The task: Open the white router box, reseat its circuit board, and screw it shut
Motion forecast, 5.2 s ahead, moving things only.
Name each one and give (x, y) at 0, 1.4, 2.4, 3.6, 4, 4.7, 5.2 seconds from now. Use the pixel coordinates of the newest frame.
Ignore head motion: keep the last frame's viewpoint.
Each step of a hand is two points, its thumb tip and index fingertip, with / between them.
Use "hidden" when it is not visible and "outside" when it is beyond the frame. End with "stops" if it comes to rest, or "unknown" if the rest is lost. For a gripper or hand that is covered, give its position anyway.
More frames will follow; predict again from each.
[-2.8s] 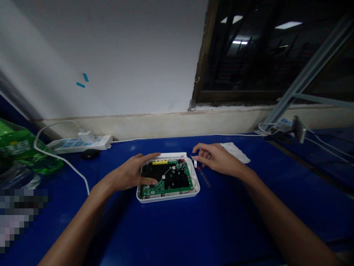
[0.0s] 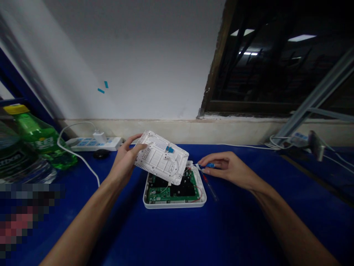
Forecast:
white vented router cover: (161, 157) (166, 160) (172, 167) (172, 168) (171, 166) (169, 166) (177, 152)
small blue wired antenna board: (210, 165) (201, 160) (184, 159) (184, 161) (184, 159) (182, 159) hidden
left hand: (149, 146)/(145, 134) (152, 147)/(149, 136) (162, 152)/(159, 142) (159, 154)/(159, 145) (160, 152)/(158, 143) (159, 151)/(159, 142) (168, 156)/(168, 142)
right hand: (203, 171)/(201, 166) (197, 164)/(201, 159) (189, 163)/(185, 161) (188, 164)/(187, 160) (190, 161)/(187, 165) (190, 163)/(185, 168) (188, 161)/(192, 141)

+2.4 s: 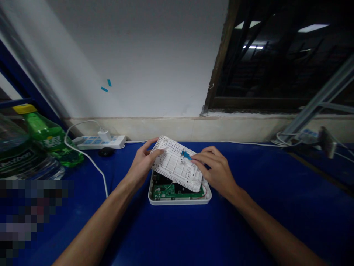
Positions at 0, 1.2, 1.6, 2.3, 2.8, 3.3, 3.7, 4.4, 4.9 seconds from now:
white vented router cover: (177, 164) (176, 165) (176, 163) (173, 164) (182, 149) (200, 163) (189, 168) (180, 180) (180, 180)
left hand: (166, 150)/(163, 139) (163, 151)/(162, 143) (164, 149)/(162, 141) (163, 148)/(163, 139) (172, 153)/(172, 140) (178, 167)/(181, 155) (166, 144)/(168, 142) (173, 160)/(170, 145) (166, 158)/(167, 159)
right hand: (194, 161)/(190, 159) (193, 162)/(191, 157) (194, 159)/(192, 163) (195, 161)/(189, 165) (193, 158)/(197, 139) (195, 163)/(199, 160) (202, 160)/(200, 160) (194, 200)/(190, 175) (189, 203)/(180, 169)

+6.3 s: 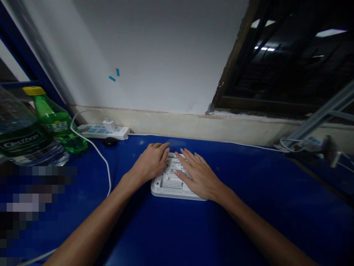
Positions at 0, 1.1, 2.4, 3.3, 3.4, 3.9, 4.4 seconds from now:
screwdriver shaft with red collar: hidden (214, 185) (188, 157) (184, 154) (185, 155) stops
translucent screwdriver handle: (223, 203) (223, 203) (223, 203) (220, 182) (214, 167) (213, 161) (219, 158)
left hand: (171, 151)/(174, 145) (192, 173)/(192, 158) (192, 157)/(192, 156) (188, 153)/(187, 154) (188, 155)/(187, 154) (189, 159)/(188, 157) (186, 157)/(186, 156)
right hand: (175, 173)/(176, 154) (211, 180)/(212, 173) (197, 167)/(201, 167) (216, 184)/(212, 172) (213, 174)/(209, 165) (207, 165)/(201, 160) (213, 161)/(208, 155)

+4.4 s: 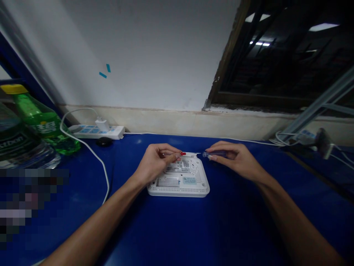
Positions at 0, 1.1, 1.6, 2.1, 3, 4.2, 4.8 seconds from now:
screwdriver shaft with red collar: (183, 154) (209, 153) (225, 162) (222, 155) (212, 161) (204, 159) (200, 162)
translucent screwdriver handle: (216, 154) (229, 155) (242, 158) (241, 156) (231, 159) (221, 159) (218, 162)
left hand: (182, 155)/(182, 154) (181, 152)/(177, 149) (192, 190)/(191, 163) (192, 189)/(192, 162) (192, 192)/(192, 162) (188, 163)/(187, 166) (186, 164)/(187, 163)
right hand: (210, 158)/(204, 152) (215, 158)/(211, 155) (229, 161)/(228, 163) (227, 156)/(224, 156) (217, 161)/(213, 162) (209, 161)/(206, 160) (207, 163)/(204, 162)

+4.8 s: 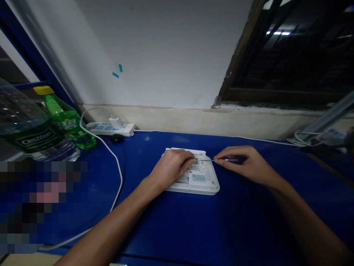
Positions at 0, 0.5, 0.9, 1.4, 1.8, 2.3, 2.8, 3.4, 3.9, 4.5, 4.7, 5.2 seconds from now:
screwdriver shaft with red collar: (210, 160) (208, 163) (209, 162) (211, 163) (209, 161) (211, 159) (210, 159) (211, 159) (209, 161) (214, 158) (219, 158) (227, 160)
translucent screwdriver handle: (230, 160) (227, 161) (228, 161) (231, 161) (229, 160) (230, 159) (229, 159) (231, 160) (228, 161) (235, 158) (240, 156) (247, 158)
left hand: (196, 162)/(197, 161) (196, 167)/(193, 166) (196, 167)/(193, 165) (194, 166)/(193, 164) (190, 160)/(190, 162) (191, 162)/(191, 163) (197, 162)/(200, 163) (190, 159)/(197, 158) (193, 164)/(198, 149) (198, 171)/(196, 151) (201, 174)/(196, 154) (202, 189)/(197, 159)
right hand: (217, 161)/(214, 160) (214, 164)/(210, 163) (215, 163)/(211, 162) (218, 163)/(214, 162) (216, 163)/(212, 162) (217, 162)/(214, 161) (217, 161)/(213, 160) (218, 160)/(214, 159) (214, 163)/(211, 162) (221, 160)/(217, 159) (225, 158)/(222, 158) (232, 160)/(229, 161)

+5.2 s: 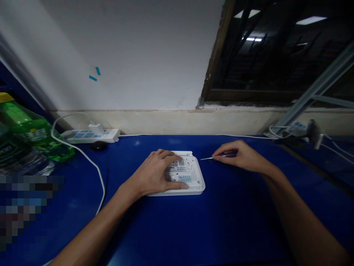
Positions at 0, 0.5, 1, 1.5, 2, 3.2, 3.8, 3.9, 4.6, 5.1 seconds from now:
white router base with green circuit board: (175, 177) (175, 177) (176, 176) (176, 170) (175, 170) (175, 172) (180, 168) stops
white vented router cover: (175, 173) (175, 173) (176, 173) (176, 167) (175, 167) (175, 169) (180, 165) stops
screwdriver shaft with red collar: (210, 158) (218, 158) (217, 155) (210, 162) (208, 164) (218, 162) (221, 162) (218, 160) (212, 173) (211, 171)
translucent screwdriver handle: (227, 154) (233, 154) (234, 153) (228, 157) (225, 159) (233, 157) (236, 157) (236, 156) (227, 164) (226, 163)
left hand: (187, 191)/(183, 160) (185, 191)/(183, 160) (186, 189)/(184, 159) (188, 178)/(181, 153) (188, 178)/(180, 153) (178, 170)/(181, 158) (184, 189)/(177, 152) stops
right hand: (215, 158)/(212, 159) (222, 158)/(220, 159) (222, 155)/(219, 156) (215, 161)/(213, 161) (213, 164)/(210, 164) (221, 162)/(218, 162) (226, 162)/(223, 162) (222, 161)/(220, 161) (218, 172)/(215, 173) (216, 171)/(213, 171)

